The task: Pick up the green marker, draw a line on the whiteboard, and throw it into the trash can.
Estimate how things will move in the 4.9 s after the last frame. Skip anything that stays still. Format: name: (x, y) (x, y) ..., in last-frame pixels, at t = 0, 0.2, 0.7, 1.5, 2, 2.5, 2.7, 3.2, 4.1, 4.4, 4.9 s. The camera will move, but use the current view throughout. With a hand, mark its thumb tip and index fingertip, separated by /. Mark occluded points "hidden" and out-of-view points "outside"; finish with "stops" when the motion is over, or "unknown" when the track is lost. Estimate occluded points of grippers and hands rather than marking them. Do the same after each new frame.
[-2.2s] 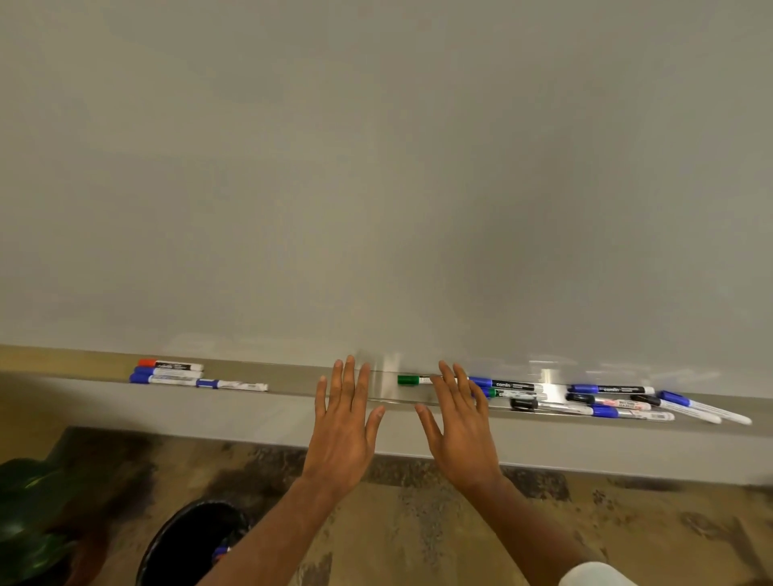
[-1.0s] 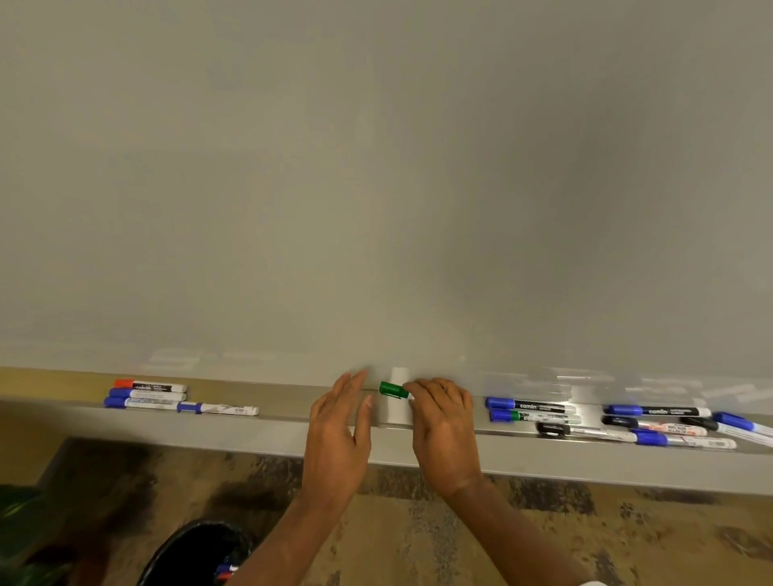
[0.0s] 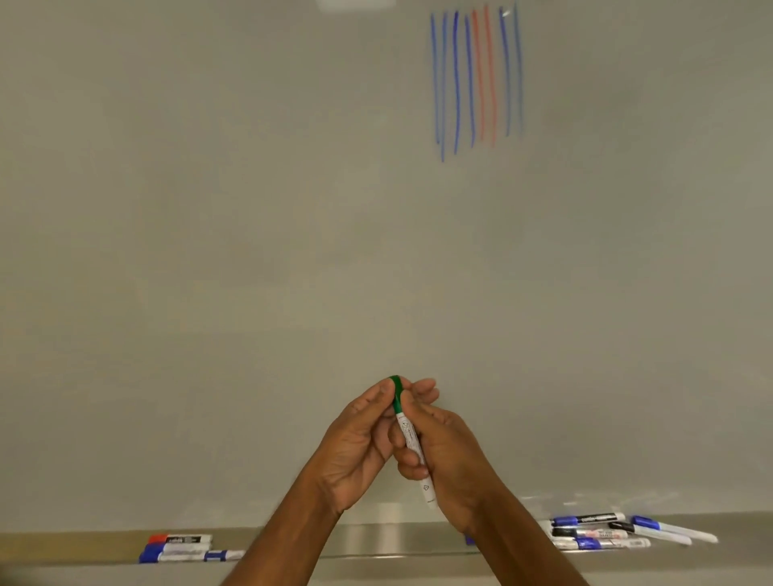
green marker with green cap: (414, 442) (428, 427) (474, 391) (604, 162) (596, 125) (580, 46) (577, 30) (580, 139) (582, 176) (565, 204) (449, 252)
left hand: (393, 383)/(417, 387) (409, 367)/(431, 372) (404, 289)/(425, 293) (394, 141)/(395, 126) (399, 87)/(390, 59) (403, 85)/(389, 50) (402, 85)/(388, 49) (401, 86)/(386, 53) (402, 115)/(392, 88) (398, 133)/(391, 111) (366, 185)/(392, 165)
right hand: (402, 391)/(385, 422) (415, 374)/(404, 413) (461, 348)/(440, 332) (604, 112)/(558, 102) (574, 93)/(563, 93) (560, 14)/(558, 17) outside/(557, 0) (556, 118)/(555, 120) (555, 159)/(557, 170) (528, 187)/(525, 184) (459, 243)/(426, 211)

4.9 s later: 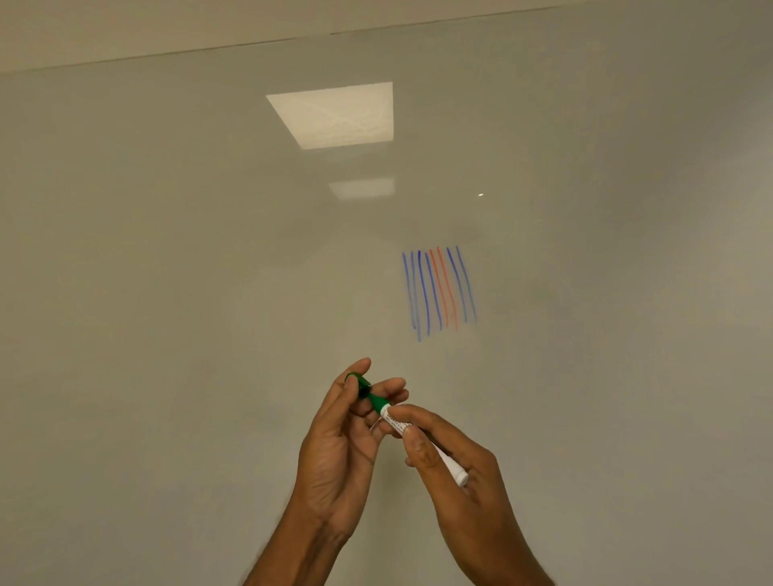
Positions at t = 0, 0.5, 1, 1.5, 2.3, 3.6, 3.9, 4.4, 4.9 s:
green marker with green cap: (412, 434) (407, 457) (370, 487) (278, 578) outside hidden hidden hidden hidden
left hand: (352, 382)/(372, 364) (352, 414)/(371, 395) (321, 455)/(341, 432) (235, 563)/(231, 521) outside outside outside outside outside
right hand: (409, 436)/(390, 409) (399, 454)/(380, 432) (365, 487)/(360, 472) outside/(278, 568) outside outside outside outside outside

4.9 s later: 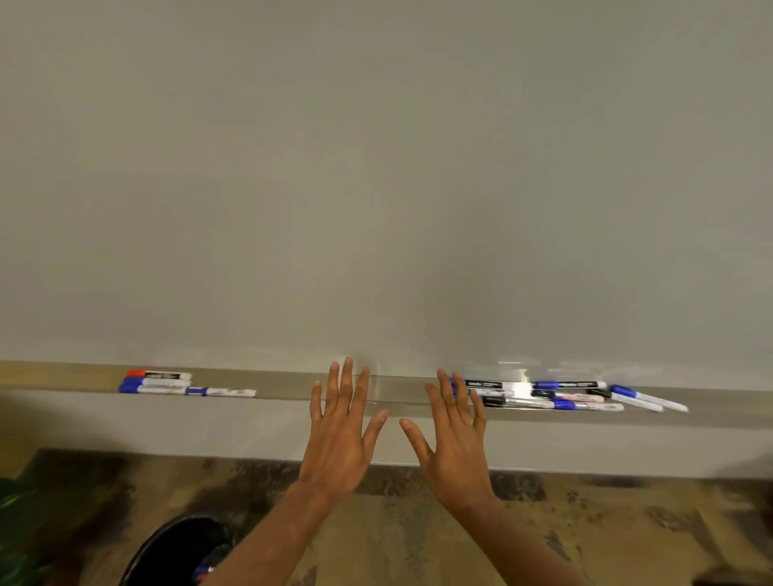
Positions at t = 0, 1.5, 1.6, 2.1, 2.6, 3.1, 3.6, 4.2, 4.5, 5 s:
green marker with blue cap: (486, 393) (475, 400) (475, 400) (460, 385) (448, 335) (457, 291) (455, 241) outside outside outside
left hand: (383, 412)/(364, 369) (449, 407)/(430, 374) (447, 409)/(431, 374) (432, 384)/(428, 358) (444, 305)/(457, 298) (459, 195)/(486, 216) (387, 7)/(415, 37) outside outside outside
right hand: (407, 421)/(430, 381) (470, 404)/(464, 388) (470, 405)/(463, 388) (459, 385)/(452, 368) (454, 326)/(446, 309) (475, 206)/(439, 246) (459, 166)/(420, 167) outside unknown

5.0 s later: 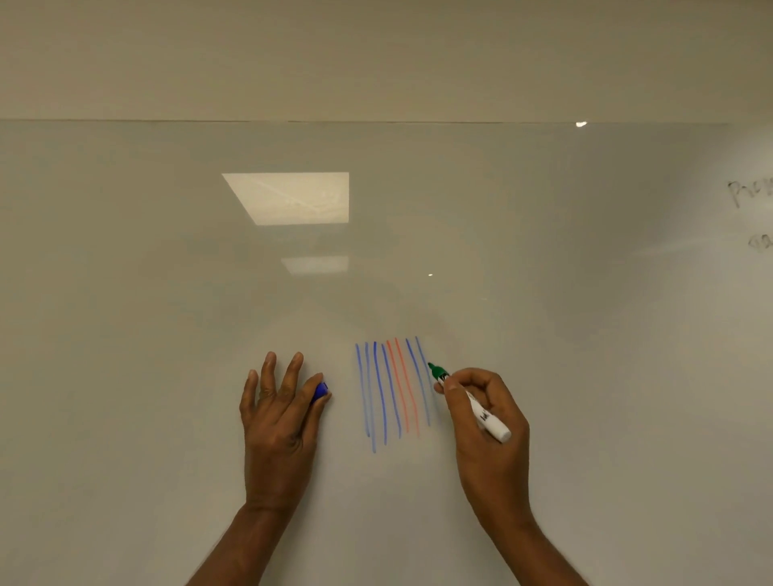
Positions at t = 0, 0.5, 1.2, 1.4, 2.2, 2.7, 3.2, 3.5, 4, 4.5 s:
green marker with blue cap: (471, 404) (460, 372) (462, 372) (470, 413) outside outside outside outside outside outside
left hand: (323, 398)/(316, 373) (324, 398)/(315, 373) (323, 400)/(315, 375) (322, 400)/(314, 375) (312, 488)/(323, 475) (282, 554)/(315, 521) outside/(310, 568) outside outside outside
right hand: (453, 386)/(449, 387) (445, 357)/(446, 362) (446, 360)/(446, 360) (455, 399)/(454, 402) outside/(382, 556) outside outside outside outside outside

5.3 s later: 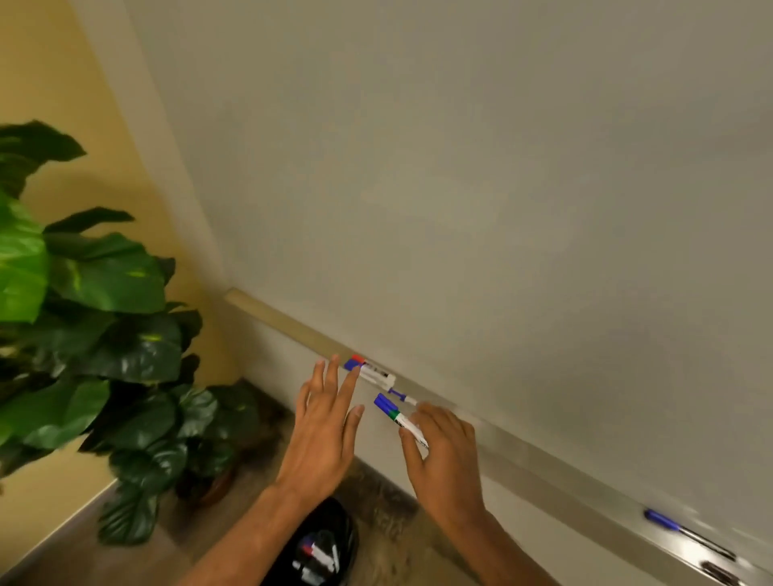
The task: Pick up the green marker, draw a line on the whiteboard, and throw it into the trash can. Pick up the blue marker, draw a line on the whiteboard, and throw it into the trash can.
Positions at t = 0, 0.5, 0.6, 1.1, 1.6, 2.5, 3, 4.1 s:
green marker with blue cap: (408, 425) (329, 478) (318, 483) (270, 508) hidden hidden hidden hidden
blue marker with black label: (688, 534) (688, 534) (688, 534) (688, 534) (688, 534) (688, 534) (688, 534) (687, 550)
left hand: (358, 405)/(354, 365) (271, 464)/(268, 428) (264, 468)/(261, 434) (244, 481)/(237, 450) (272, 480)/(257, 445) (459, 482)/(439, 430) (597, 530)/(576, 468) (629, 542)/(609, 496)
right hand: (400, 437)/(406, 419) (326, 488)/(330, 476) (318, 493)/(321, 484) (276, 495)/(292, 483) (304, 495)/(324, 467) (473, 494)/(508, 454) (632, 552)/(681, 521) (673, 571)/(670, 538)

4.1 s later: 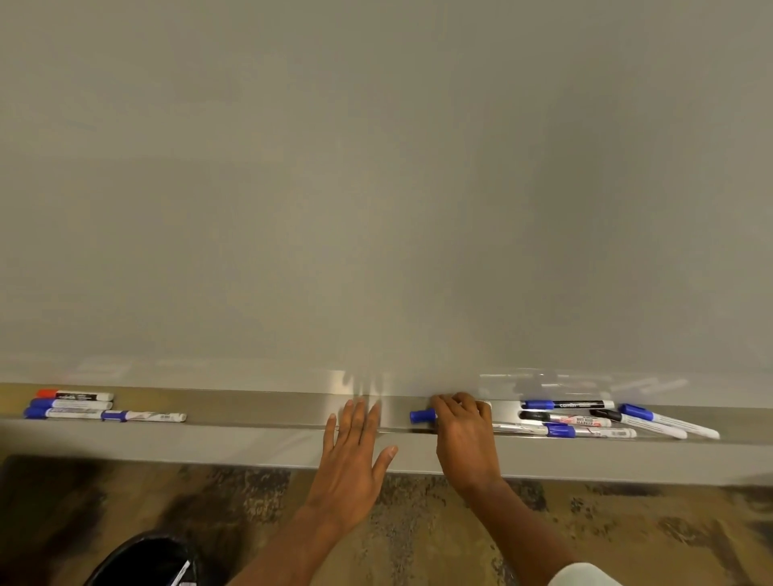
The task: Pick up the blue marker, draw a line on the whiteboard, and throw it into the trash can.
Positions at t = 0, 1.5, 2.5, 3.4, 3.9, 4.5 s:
blue marker with black label: (451, 416) (285, 323) (219, 122) hidden hidden hidden
left hand: (391, 445)/(374, 405) (193, 199)/(292, 203) unknown
right hand: (442, 442)/(434, 413) (223, 228)/(163, 249) unknown

